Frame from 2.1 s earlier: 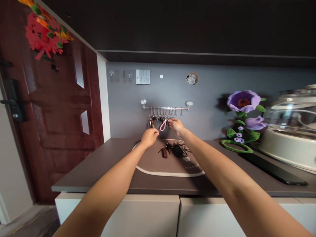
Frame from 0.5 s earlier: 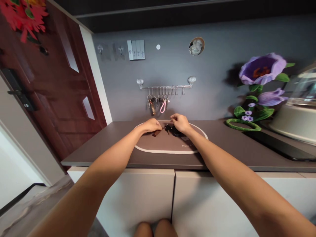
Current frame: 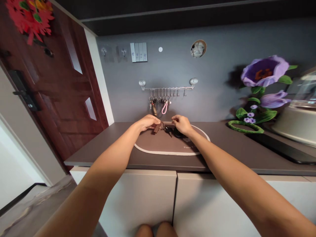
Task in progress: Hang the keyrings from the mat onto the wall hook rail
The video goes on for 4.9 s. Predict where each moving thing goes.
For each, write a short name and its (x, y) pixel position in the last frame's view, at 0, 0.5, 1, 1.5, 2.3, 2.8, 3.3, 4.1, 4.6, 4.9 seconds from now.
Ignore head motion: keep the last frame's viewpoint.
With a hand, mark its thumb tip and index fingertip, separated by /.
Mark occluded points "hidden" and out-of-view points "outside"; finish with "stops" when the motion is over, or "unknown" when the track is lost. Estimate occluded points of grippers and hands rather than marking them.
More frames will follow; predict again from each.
keyring with brown leather fob: (158, 128) (159, 120) (158, 119) (159, 118) (161, 118) (166, 120) (171, 119) (173, 103) (171, 104) (171, 106)
left hand: (160, 123)/(162, 122) (157, 113)/(159, 111) (156, 110)/(160, 108) (157, 109)/(161, 108) (155, 111)/(158, 108) (163, 120)/(165, 117) (170, 122)/(171, 121) (165, 118)/(165, 123) stops
right hand: (175, 121)/(171, 119) (170, 119)/(168, 117) (165, 119)/(166, 120) (162, 123)/(161, 120) (169, 115)/(169, 117) (174, 111)/(174, 113) (175, 110)/(175, 113) (174, 95)/(174, 97) (174, 96)/(174, 97) (173, 98)/(173, 99)

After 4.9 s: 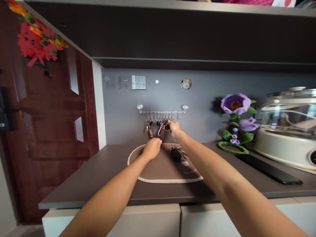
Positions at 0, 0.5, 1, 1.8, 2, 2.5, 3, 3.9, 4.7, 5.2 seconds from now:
left hand: (161, 141)/(161, 146) (161, 141)/(161, 147) (161, 142)/(161, 147) (162, 144)/(163, 148) (163, 145)/(164, 147) (167, 141)/(168, 142) (169, 142)/(170, 143) (169, 144)/(169, 146) stops
right hand: (168, 120)/(168, 122) (168, 122)/(168, 123) (169, 124)/(169, 124) (170, 129)/(170, 127) (171, 130)/(171, 127) (178, 131)/(178, 128) (182, 138)/(182, 138) (183, 154)/(181, 149) (183, 152)/(179, 147) (178, 146)/(180, 143)

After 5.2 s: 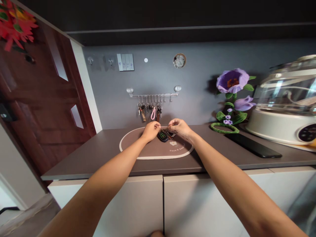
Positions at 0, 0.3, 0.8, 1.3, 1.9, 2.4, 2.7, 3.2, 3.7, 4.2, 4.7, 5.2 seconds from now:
keyring with black and green car fob: (163, 136) (163, 135) (165, 135) (159, 132) (151, 128) (149, 124) (148, 123) (148, 123) (148, 123) (148, 123) (150, 124) (151, 126)
small keyring with black-headed key: hidden hidden hidden hidden (167, 134) (167, 134) (167, 134) (165, 133) (162, 133) (161, 133) (164, 129) (163, 114)
left hand: (159, 127)/(161, 127) (161, 127)/(161, 125) (162, 124)/(163, 123) (161, 122)/(160, 122) (154, 117)/(153, 116) (151, 112)/(150, 112) (150, 111)/(148, 111) (150, 112)/(148, 111) (148, 112)/(147, 110) (147, 110)/(145, 110) (150, 113)/(149, 112) (154, 115)/(153, 114)
right hand: (168, 128)/(170, 124) (169, 123)/(173, 121) (172, 116)/(177, 114) (169, 114)/(173, 112) (167, 116)/(170, 113) (161, 122)/(162, 118) (162, 122)/(163, 120) (164, 129)/(166, 130) (162, 131)/(163, 132) (160, 127)/(161, 129) (164, 121)/(164, 122) (166, 109)/(167, 111)

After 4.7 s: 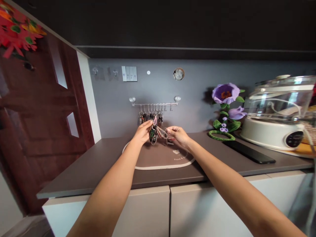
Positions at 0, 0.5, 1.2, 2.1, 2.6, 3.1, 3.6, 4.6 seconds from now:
keyring with black and green car fob: (154, 133) (155, 135) (155, 136) (155, 136) (155, 136) (156, 135) (161, 129) (165, 119)
small keyring with black-headed key: (169, 138) (169, 124) (166, 114) (162, 118) (162, 118) (162, 118) hidden hidden
left hand: (153, 122)/(152, 121) (157, 124)/(155, 122) (157, 125)/(155, 123) (156, 124)/(155, 123) (156, 124)/(155, 122) (157, 124)/(157, 122) (156, 123)/(156, 124) (156, 125)/(156, 126)
right hand: (167, 129)/(166, 131) (169, 119)/(169, 120) (165, 108)/(167, 110) unknown

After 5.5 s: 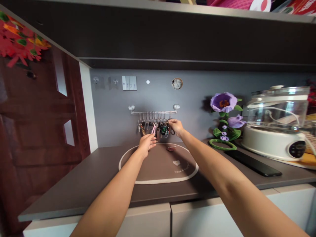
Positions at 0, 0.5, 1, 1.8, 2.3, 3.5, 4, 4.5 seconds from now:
keyring with red tag: (171, 149) (171, 149) (170, 148) (164, 150) (164, 147) (164, 143) (171, 127) (172, 122)
left hand: (155, 134)/(154, 135) (158, 137)/(158, 137) (162, 144)/(161, 143) (162, 147)/(161, 146) (164, 144)/(164, 145) (163, 140)/(163, 139) (163, 141)/(162, 143) (162, 141)/(162, 145)
right hand: (168, 122)/(168, 122) (172, 130)/(173, 127) (170, 147)/(168, 145) (169, 145)/(168, 147) (165, 142)/(163, 142) (165, 138)/(165, 139) (172, 122)/(173, 124) (173, 119)/(173, 118)

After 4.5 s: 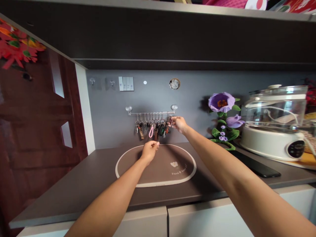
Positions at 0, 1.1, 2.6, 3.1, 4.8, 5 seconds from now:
keyring with brown leather fob: (156, 133) (156, 133) (156, 133) hidden (149, 149) (146, 159)
keyring with black and green car fob: (162, 129) (162, 129) (162, 129) (160, 128) (159, 139) (165, 152)
keyring with pink loop strap: (151, 131) (151, 131) (151, 131) (151, 131) (144, 139) (143, 151)
keyring with tan fob: (141, 132) (141, 132) (141, 132) (144, 129) (138, 139) (134, 151)
left hand: (159, 142)/(159, 146) (161, 145)/(159, 144) (138, 139)/(127, 129) (143, 121)/(143, 124) (137, 128)/(141, 131) (137, 137)/(139, 141)
right hand: (171, 119)/(171, 119) (172, 124)/(172, 123) (170, 132)/(175, 125) (169, 119)/(163, 124) unknown

